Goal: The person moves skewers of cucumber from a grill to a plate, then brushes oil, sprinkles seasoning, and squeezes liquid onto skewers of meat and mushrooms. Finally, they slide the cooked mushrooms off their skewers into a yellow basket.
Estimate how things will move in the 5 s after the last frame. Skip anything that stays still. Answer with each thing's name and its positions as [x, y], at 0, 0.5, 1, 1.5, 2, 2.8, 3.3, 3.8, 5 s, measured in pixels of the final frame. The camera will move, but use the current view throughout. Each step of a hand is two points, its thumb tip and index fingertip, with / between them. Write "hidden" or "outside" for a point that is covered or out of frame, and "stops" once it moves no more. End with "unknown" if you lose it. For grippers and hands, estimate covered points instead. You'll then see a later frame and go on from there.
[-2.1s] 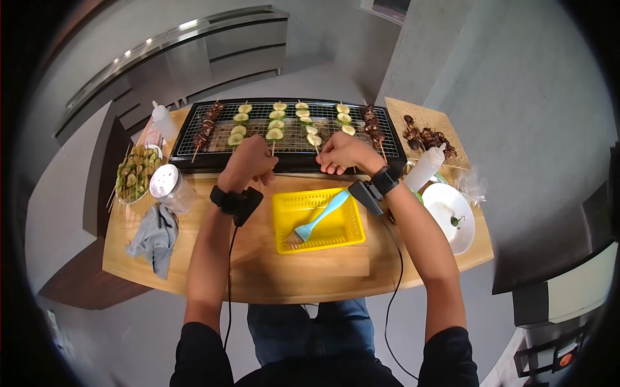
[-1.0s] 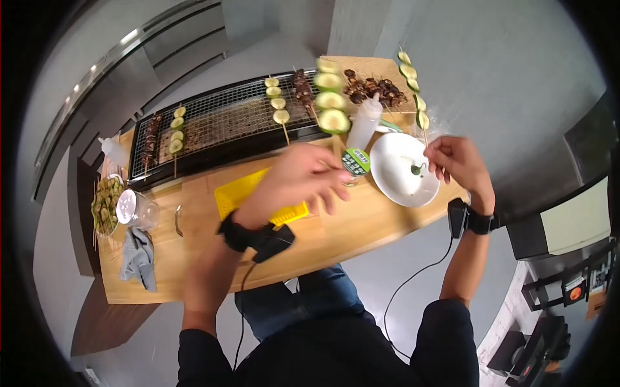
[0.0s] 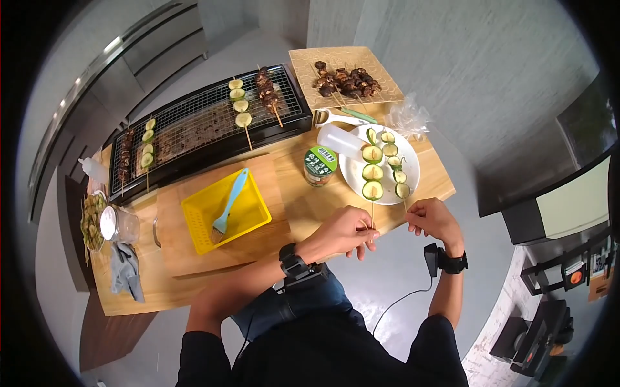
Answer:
cucumber slice skewer: [372, 165] [354, 153] [344, 171] [357, 175] [374, 171] [357, 171] hidden hidden hidden
cucumber slice skewer: [148, 143] [148, 143] [148, 143] [148, 143] [148, 143] [148, 143] [146, 145] [155, 135] [369, 170]
cucumber slice skewer: [239, 103] [239, 103] [239, 103] [239, 103] [239, 103] [239, 103] [238, 102] [235, 102] [387, 163]
translucent squeeze bottle: [341, 141] [335, 140] [331, 100] [326, 106] [321, 122] [316, 120] [322, 113] stops
left hand: [379, 234]/[372, 236] [364, 233]/[358, 234] [354, 248]/[346, 250] [369, 236]/[363, 239] [390, 227]/[385, 234] [209, 189]/[217, 192] [131, 187]/[145, 190] [147, 176]/[156, 174] [369, 213]/[368, 221]
right hand: [408, 217]/[410, 222] [373, 160]/[372, 141] [360, 104]/[351, 82] [348, 90]/[334, 82] [329, 113]/[316, 104] [300, 109]/[291, 95] [240, 143]/[251, 148] [236, 139]/[242, 144] [398, 210]/[399, 214]

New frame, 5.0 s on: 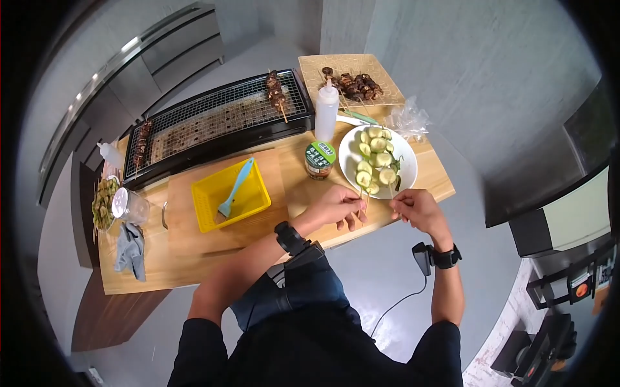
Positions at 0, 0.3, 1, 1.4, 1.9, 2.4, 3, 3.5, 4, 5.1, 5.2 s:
cucumber slice skewer: [366, 164] [363, 167] [354, 160] stops
brown mushroom skewer: hidden hidden [358, 86] [361, 85] [370, 77] [302, 22] [179, 103] [177, 105] [201, 117] stops
brown mushroom skewer: [368, 86] [368, 86] [368, 86] [368, 86] [378, 73] [316, 17] [187, 90] [185, 99] [241, 93] [239, 102] [238, 103]
left hand: [364, 203]/[363, 212] [365, 206]/[359, 216] [220, 163]/[231, 167] [154, 121]/[163, 130] [148, 118]/[159, 121] [167, 119]/[178, 123] [178, 127]/[186, 138] [181, 130]/[188, 134] [203, 139]/[208, 143] [206, 141]/[208, 150] [206, 141]/[208, 152]
right hand: [393, 202]/[395, 207] [387, 200]/[393, 210] [379, 95]/[389, 103] [371, 101]/[371, 108] [389, 94]/[387, 95] [328, 55]/[320, 61] [193, 131]/[190, 137] [188, 134]/[189, 143] [238, 124]/[243, 133] stops

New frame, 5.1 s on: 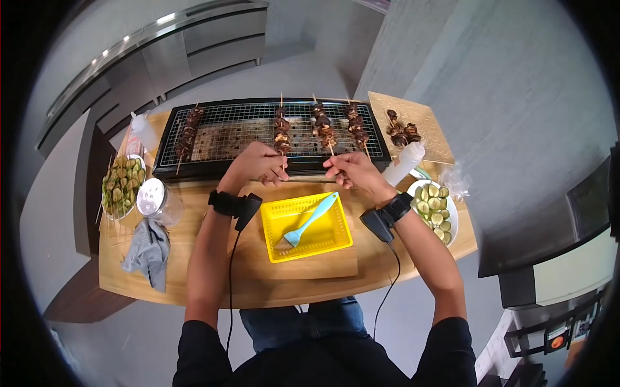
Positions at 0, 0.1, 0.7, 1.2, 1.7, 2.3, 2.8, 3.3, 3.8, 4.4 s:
brown mushroom skewer: [412, 133] [412, 133] [412, 133] [412, 133] [414, 135] [399, 73] [236, 115] [232, 132] stops
light blue basting brush: [308, 222] [308, 222] [308, 222] [308, 222] [308, 222] [308, 222] [308, 222] [308, 222] [290, 212] [278, 213]
yellow plastic basket: [306, 226] [306, 226] [306, 226] [306, 226] [306, 226] [306, 226] [306, 226] [306, 226] [284, 216] [271, 216]
left hand: [287, 159]/[283, 169] [287, 159]/[282, 171] [287, 161]/[279, 177] [270, 151]/[261, 171] [266, 147]/[260, 164] [264, 136]/[263, 154] [238, 146]/[241, 163] [230, 152]/[235, 163] [228, 173]/[233, 175] [197, 157]/[197, 169]
right hand: [333, 156]/[327, 166] [332, 156]/[326, 166] [424, 137]/[421, 150] [425, 159]/[430, 169] [422, 159]/[420, 164] [415, 120]/[409, 121] [240, 161]/[237, 163] [325, 181]/[330, 174] [314, 193]/[322, 194] [298, 194]/[301, 181]

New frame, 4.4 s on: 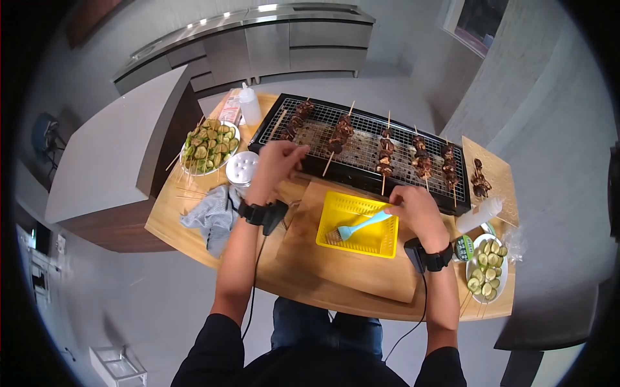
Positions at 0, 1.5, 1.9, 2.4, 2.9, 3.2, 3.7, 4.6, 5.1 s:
dark brown mushroom skewer: [296, 120] [296, 121] [294, 103] [327, 116] [339, 130] [342, 129] [340, 176] [353, 170] [359, 159]
light blue basting brush: [361, 224] [362, 225] [360, 218] [379, 182] [418, 132] [422, 132] [415, 155] [423, 162] [430, 155]
left hand: [306, 148]/[300, 159] [286, 139]/[280, 150] [275, 126]/[275, 134] [291, 135]/[291, 142] [300, 142]/[301, 147] [302, 141]/[303, 147] [298, 165]/[298, 166] [312, 156]/[312, 160] [311, 150]/[312, 154]
right hand: [389, 213]/[395, 203] [392, 211]/[389, 209] [385, 208]/[383, 201] [406, 174]/[403, 167] [447, 141]/[446, 137] [450, 143]/[450, 139] [452, 146]/[445, 144] [458, 153]/[452, 153] [469, 147]/[462, 147]

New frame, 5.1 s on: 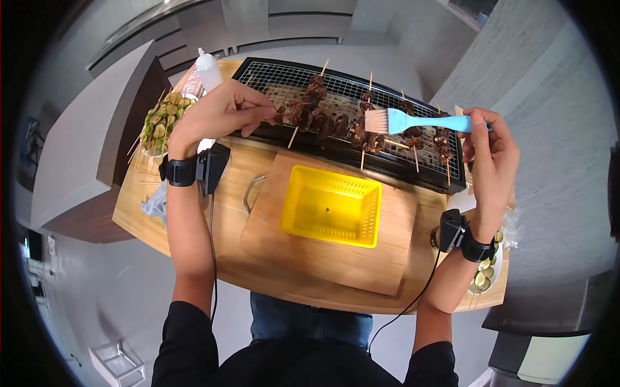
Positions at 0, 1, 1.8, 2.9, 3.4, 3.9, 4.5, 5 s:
dark brown mushroom skewer: [331, 126] [340, 130] [343, 136] [348, 146] [348, 140] [346, 136] [349, 108] [347, 106]
light blue basting brush: [422, 122] [402, 119] [401, 126] [378, 119] [384, 119] [376, 132] [384, 123] [416, 115]
left hand: [266, 116]/[269, 122] [280, 118]/[276, 131] [283, 124]/[279, 135] [294, 126]/[284, 144] [296, 121]/[284, 139] [294, 119]/[281, 138] [289, 102]/[277, 124] [287, 100]/[271, 124]
right hand: [475, 115]/[465, 115] [457, 111]/[448, 106] [449, 116]/[443, 114] [429, 116]/[424, 110] [430, 116]/[426, 107] [419, 124]/[419, 115] [428, 119]/[429, 113] [460, 116]/[461, 113]

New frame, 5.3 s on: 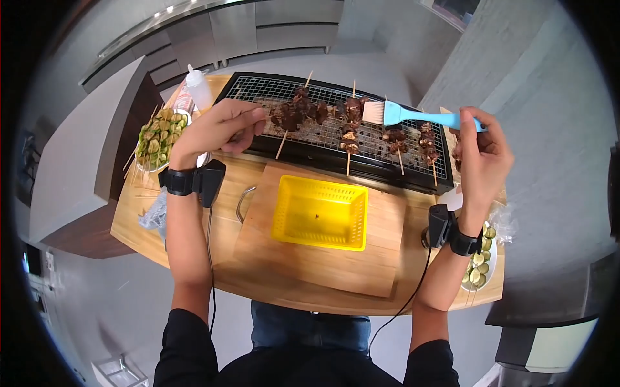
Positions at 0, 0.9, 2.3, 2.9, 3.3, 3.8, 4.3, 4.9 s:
dark brown mushroom skewer: [320, 113] [321, 118] [320, 125] [323, 130] [325, 128] [332, 132] [326, 131] [327, 134]
light blue basting brush: [421, 116] [412, 108] [404, 119] [405, 120] [392, 116] [381, 114] [379, 126] [370, 126]
left hand: [264, 110]/[250, 134] [262, 114]/[250, 136] [268, 118]/[254, 139] [271, 122]/[257, 142] [272, 119]/[258, 140] [280, 124]/[266, 144] stops
right hand: [463, 115]/[462, 111] [455, 110]/[453, 109] [437, 127]/[434, 121] [441, 126]/[437, 123] [430, 113]/[421, 109] [419, 117]/[411, 111] [416, 122]/[409, 116] [407, 124]/[399, 119]

